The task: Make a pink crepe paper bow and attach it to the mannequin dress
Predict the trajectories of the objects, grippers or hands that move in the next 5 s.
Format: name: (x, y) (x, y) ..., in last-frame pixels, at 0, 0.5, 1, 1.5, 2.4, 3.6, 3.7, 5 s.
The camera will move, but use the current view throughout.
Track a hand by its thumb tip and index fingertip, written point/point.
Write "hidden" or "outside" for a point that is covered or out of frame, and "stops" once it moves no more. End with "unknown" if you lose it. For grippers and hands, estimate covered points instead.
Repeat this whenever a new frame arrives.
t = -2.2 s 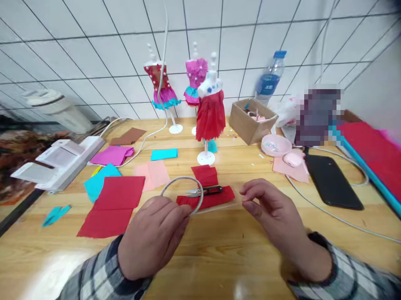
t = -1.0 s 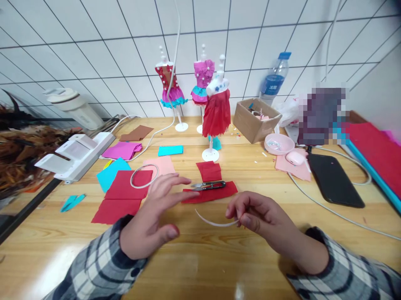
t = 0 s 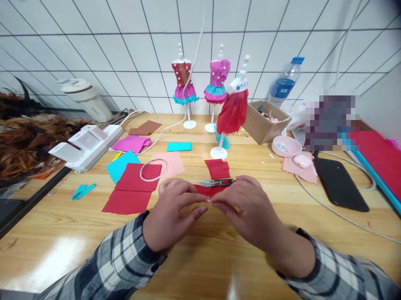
long white tape strip: (209, 201) (199, 190) (195, 194) (194, 196) (194, 196) (198, 197) stops
left hand: (202, 203)/(206, 200) (193, 190)/(195, 188) (191, 192)/(194, 189) (192, 192)/(195, 189) (192, 193)/(193, 189) (193, 192)/(193, 192) (192, 192)/(192, 192) (190, 194)/(193, 190)
right hand: (215, 200)/(212, 202) (208, 188)/(202, 194) (202, 193)/(202, 200) (201, 193)/(201, 199) (199, 195)/(199, 198) (200, 201)/(200, 195) (202, 203)/(202, 198) (211, 196)/(217, 203)

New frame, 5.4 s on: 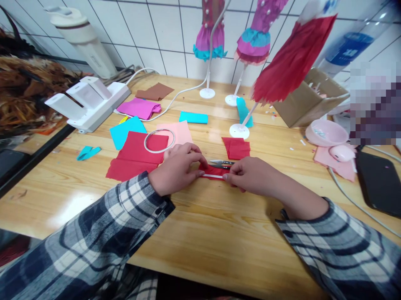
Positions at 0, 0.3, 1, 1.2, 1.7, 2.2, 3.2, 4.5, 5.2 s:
thin white tape roll: (159, 141) (159, 141) (159, 141) (159, 141) (159, 141) (159, 141) (159, 141) (266, 187) (245, 174)
long red crepe paper strip: (214, 172) (215, 173) (228, 174) (233, 174) (233, 174) (233, 173) (249, 169) stops
long white tape strip: (213, 176) (213, 177) (224, 178) (228, 179) (229, 179) (229, 178) (236, 178) stops
left hand: (203, 172)/(206, 167) (203, 172)/(207, 167) (222, 211)/(225, 176) (221, 213)/(229, 176) (222, 213)/(229, 178) (224, 214)/(230, 178) (217, 192)/(229, 176) (282, 196)/(274, 192) (256, 201)/(257, 201)
right hand: (226, 177)/(235, 188) (227, 178)/(235, 188) (227, 178)/(234, 187) (232, 177)/(237, 188) (237, 178)/(243, 189) (232, 177)/(248, 186) (266, 168)/(258, 165) (285, 183)/(270, 170) (264, 188)/(269, 167)

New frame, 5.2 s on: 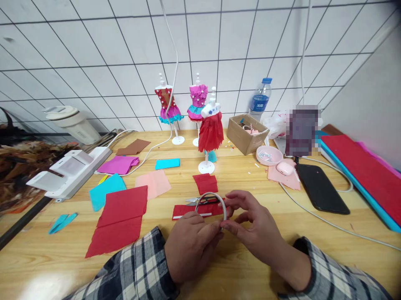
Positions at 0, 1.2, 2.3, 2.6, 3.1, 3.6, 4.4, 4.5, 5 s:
thin white tape roll: (211, 210) (204, 207) (161, 180) stops
long red crepe paper strip: (197, 212) (197, 212) (197, 212) (197, 212) (197, 212) (197, 212) (197, 212) (197, 212) (217, 208)
left hand: (220, 234)/(223, 233) (207, 219)/(210, 220) (204, 227)/(211, 221) (203, 225)/(211, 220) (205, 226)/(211, 217) (208, 228)/(215, 212) (211, 228)/(219, 213) stops
right hand: (220, 221)/(223, 200) (235, 208)/(232, 210) (228, 209)/(232, 214) (226, 207)/(228, 212) (228, 208)/(227, 213) (228, 206)/(227, 212) (228, 207)/(230, 210) (228, 207)/(231, 209) (231, 202)/(242, 204)

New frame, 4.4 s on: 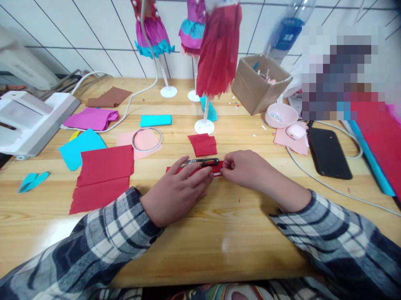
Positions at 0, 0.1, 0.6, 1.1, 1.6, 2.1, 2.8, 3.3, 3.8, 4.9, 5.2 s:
long red crepe paper strip: (213, 170) (213, 170) (213, 170) (203, 174) (191, 175) (184, 177) (191, 176) (199, 189) (200, 182) (204, 176) (203, 167)
long white tape strip: hidden hidden hidden (200, 181) (191, 182) (183, 184) hidden hidden hidden (203, 182) (206, 168)
left hand: (205, 191)/(215, 176) (206, 190)/(216, 176) (205, 193)/(215, 178) (191, 176)/(202, 164) (192, 177)/(191, 163) (170, 175)/(171, 148) (183, 193)/(185, 177) (190, 185)/(186, 188) (181, 176)/(180, 180) (193, 193)/(195, 199) (193, 183)/(197, 189)
right hand: (225, 171)/(227, 174) (224, 171)/(228, 174) (229, 167)/(240, 168) (232, 169)/(223, 160) (208, 192)/(197, 182) (212, 189)/(199, 180) (217, 175)/(205, 171) (209, 186)/(206, 186) (218, 177)/(216, 184) (232, 175)/(221, 178) (223, 186)/(218, 175)

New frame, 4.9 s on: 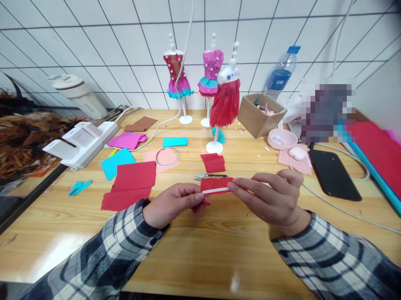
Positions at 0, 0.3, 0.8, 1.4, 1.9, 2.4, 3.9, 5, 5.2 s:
long white tape strip: (215, 190) (217, 180) (223, 186) (218, 188) stops
left hand: (207, 199)/(208, 206) (207, 192)/(209, 198) (213, 203)/(221, 208) (212, 206)/(216, 209) (212, 205)/(213, 211) (211, 204)/(215, 208) (210, 209)/(211, 214) (212, 208)/(216, 214) (211, 208)/(216, 214)
right hand: (239, 187)/(230, 189) (231, 194)/(227, 184) (222, 204)/(216, 200) (221, 204)/(217, 203) (220, 202)/(216, 202) (219, 199)/(217, 202) (219, 204)/(214, 204) (220, 204)/(217, 204) (220, 202)/(217, 204)

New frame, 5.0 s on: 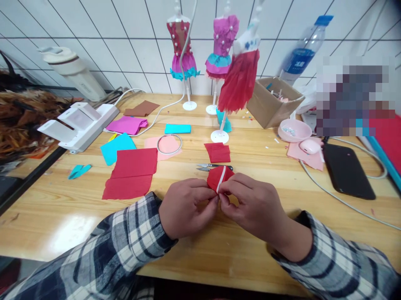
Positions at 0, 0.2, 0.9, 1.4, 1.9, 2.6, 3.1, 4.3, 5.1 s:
long red crepe paper strip: (219, 178) (218, 177) (219, 176) (218, 180) (215, 171) (177, 147) (164, 144) (173, 157) (177, 158)
long white tape strip: (221, 178) (222, 177) (223, 177) (229, 175) (227, 170) (216, 164) (222, 158) hidden hidden
left hand: (216, 198)/(220, 204) (215, 198)/(220, 204) (215, 198)/(220, 205) (218, 199)/(219, 209) (209, 187)/(219, 191) (142, 146)/(149, 142) (126, 142)/(129, 141) (144, 155)/(145, 150) (150, 157)/(147, 162)
right hand: (225, 194)/(221, 194) (225, 192)/(221, 194) (223, 194)/(220, 195) (225, 196)/(223, 197) (233, 174)/(234, 177) (238, 167)/(241, 175) (246, 162)/(248, 167) (291, 92)/(279, 85) (328, 55)/(325, 38)

